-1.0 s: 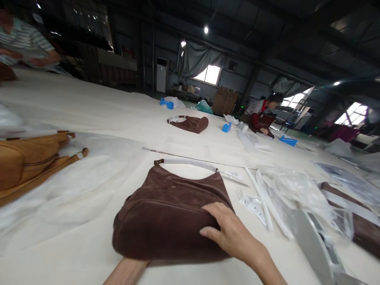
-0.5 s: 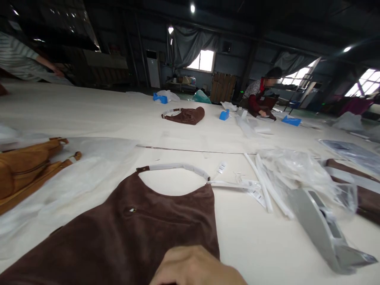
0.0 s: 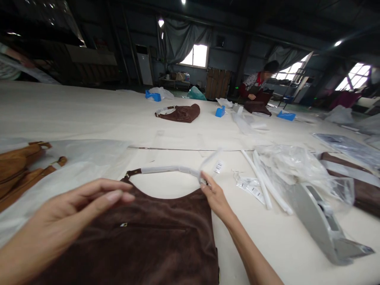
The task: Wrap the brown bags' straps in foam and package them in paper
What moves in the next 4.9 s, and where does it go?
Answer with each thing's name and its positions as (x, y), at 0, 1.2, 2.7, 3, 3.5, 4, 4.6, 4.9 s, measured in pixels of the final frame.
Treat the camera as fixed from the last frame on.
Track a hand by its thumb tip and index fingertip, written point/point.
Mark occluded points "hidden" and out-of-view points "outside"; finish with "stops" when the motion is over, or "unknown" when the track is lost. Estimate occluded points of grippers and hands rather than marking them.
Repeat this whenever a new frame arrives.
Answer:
dark brown shoulder bag: (145, 241) (160, 219) (211, 204) (207, 221) (166, 229) (166, 233) (162, 237) (161, 238)
small white foam sheet: hidden hidden (286, 166) (299, 179) (273, 205) (272, 206) (271, 209) (283, 217)
left hand: (128, 201)/(133, 196) (208, 169)/(202, 177) (217, 187)/(213, 191) (218, 189)/(214, 192) (220, 191)/(216, 196) (219, 191)/(216, 194) stops
right hand: (204, 187)/(200, 180) (210, 188)/(210, 189) (287, 163)/(285, 166) (319, 179)/(308, 180) (297, 211)/(294, 205) (277, 215)/(275, 220) (280, 222)/(278, 226) (295, 218)/(293, 221)

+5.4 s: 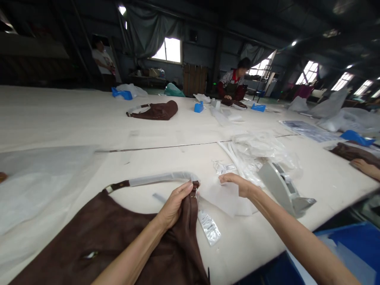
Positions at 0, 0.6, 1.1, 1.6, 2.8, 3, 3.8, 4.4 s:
dark brown shoulder bag: (116, 249) (130, 234) (131, 234) (139, 226) (134, 242) (130, 243) (133, 232) (125, 234)
small white foam sheet: (220, 196) (212, 190) (208, 187) (205, 179) (197, 178) (195, 179) (186, 180) (185, 179)
small white foam sheet: (237, 204) (241, 193) (242, 196) (242, 199) stops
left hand: (195, 185)/(198, 185) (199, 185)/(200, 190) (202, 177)/(197, 181) (200, 175)/(197, 177) (198, 178)/(196, 180) (198, 178)/(193, 179) (189, 176)/(189, 178) (189, 177)/(187, 181)
right hand: (220, 182)/(225, 183) (220, 180)/(212, 181) (214, 183)/(211, 182) (201, 181)/(196, 178) (198, 183)/(198, 181) (202, 182)/(199, 184) (190, 176)/(189, 184) (189, 182)/(191, 189)

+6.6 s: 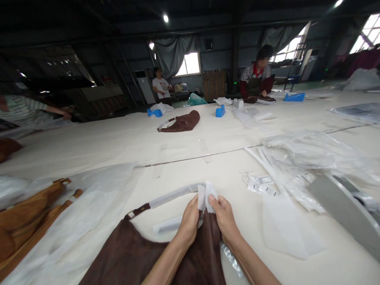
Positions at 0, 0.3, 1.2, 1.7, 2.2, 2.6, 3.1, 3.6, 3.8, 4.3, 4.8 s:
dark brown shoulder bag: (151, 261) (158, 255) (140, 282) (145, 272) (208, 234) (216, 229) (215, 224) (216, 229) (216, 231) (214, 236) (149, 256)
small white foam sheet: (207, 196) (206, 197) (206, 203) (208, 205) (209, 203) (218, 204) (217, 198) (217, 203) (218, 205) stops
left hand: (206, 195)/(210, 195) (208, 195)/(211, 196) (208, 192)/(210, 199) (208, 200)/(213, 199) (214, 200)/(215, 208) (224, 206)/(220, 212) (224, 204)/(220, 204) (224, 206)/(221, 209) (224, 207)/(221, 211) stops
right hand: (210, 196)/(212, 206) (208, 196)/(211, 207) (212, 192)/(216, 200) (204, 188)/(211, 197) (207, 186)/(211, 198) (347, 211)/(340, 209) outside outside outside outside outside

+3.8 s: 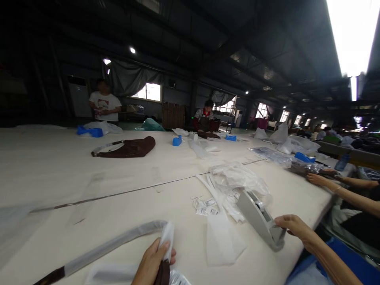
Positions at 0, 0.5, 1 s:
dark brown shoulder bag: (162, 274) (160, 281) outside
right hand: (273, 219)/(276, 226) (291, 237)/(296, 247) (271, 246)/(282, 264)

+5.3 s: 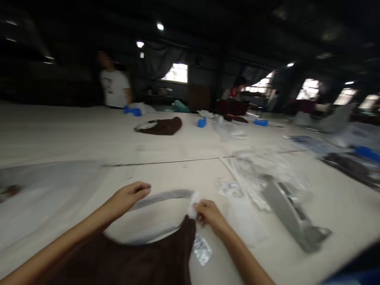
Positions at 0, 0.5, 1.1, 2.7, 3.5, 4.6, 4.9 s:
dark brown shoulder bag: (131, 263) outside outside (154, 277) outside outside outside
small white foam sheet: (194, 205) (195, 206) (189, 211) (200, 205) (188, 213) (182, 221) (183, 218)
small white foam sheet: (246, 222) (246, 222) hidden (241, 217) (144, 232) (139, 226) (140, 227)
left hand: (150, 192)/(147, 193) (104, 217)/(99, 218) (92, 222)/(96, 231) (138, 226)/(136, 224) (122, 229)/(128, 228) (125, 235)/(131, 226) (126, 236)/(134, 225)
right hand: (190, 204)/(196, 213) (167, 223)/(164, 220) (142, 199)/(141, 202) (245, 218)/(251, 222) (132, 222)/(135, 222) (152, 229)/(142, 222) (151, 224)/(141, 231)

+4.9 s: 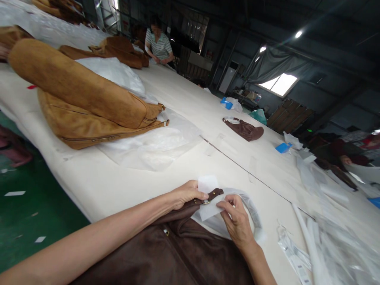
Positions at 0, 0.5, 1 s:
dark brown shoulder bag: (175, 257) (187, 253) (193, 253)
small white foam sheet: (259, 236) (264, 235) (267, 237)
right hand: (224, 207)/(217, 205) (212, 198)/(215, 200) (216, 201)/(219, 201)

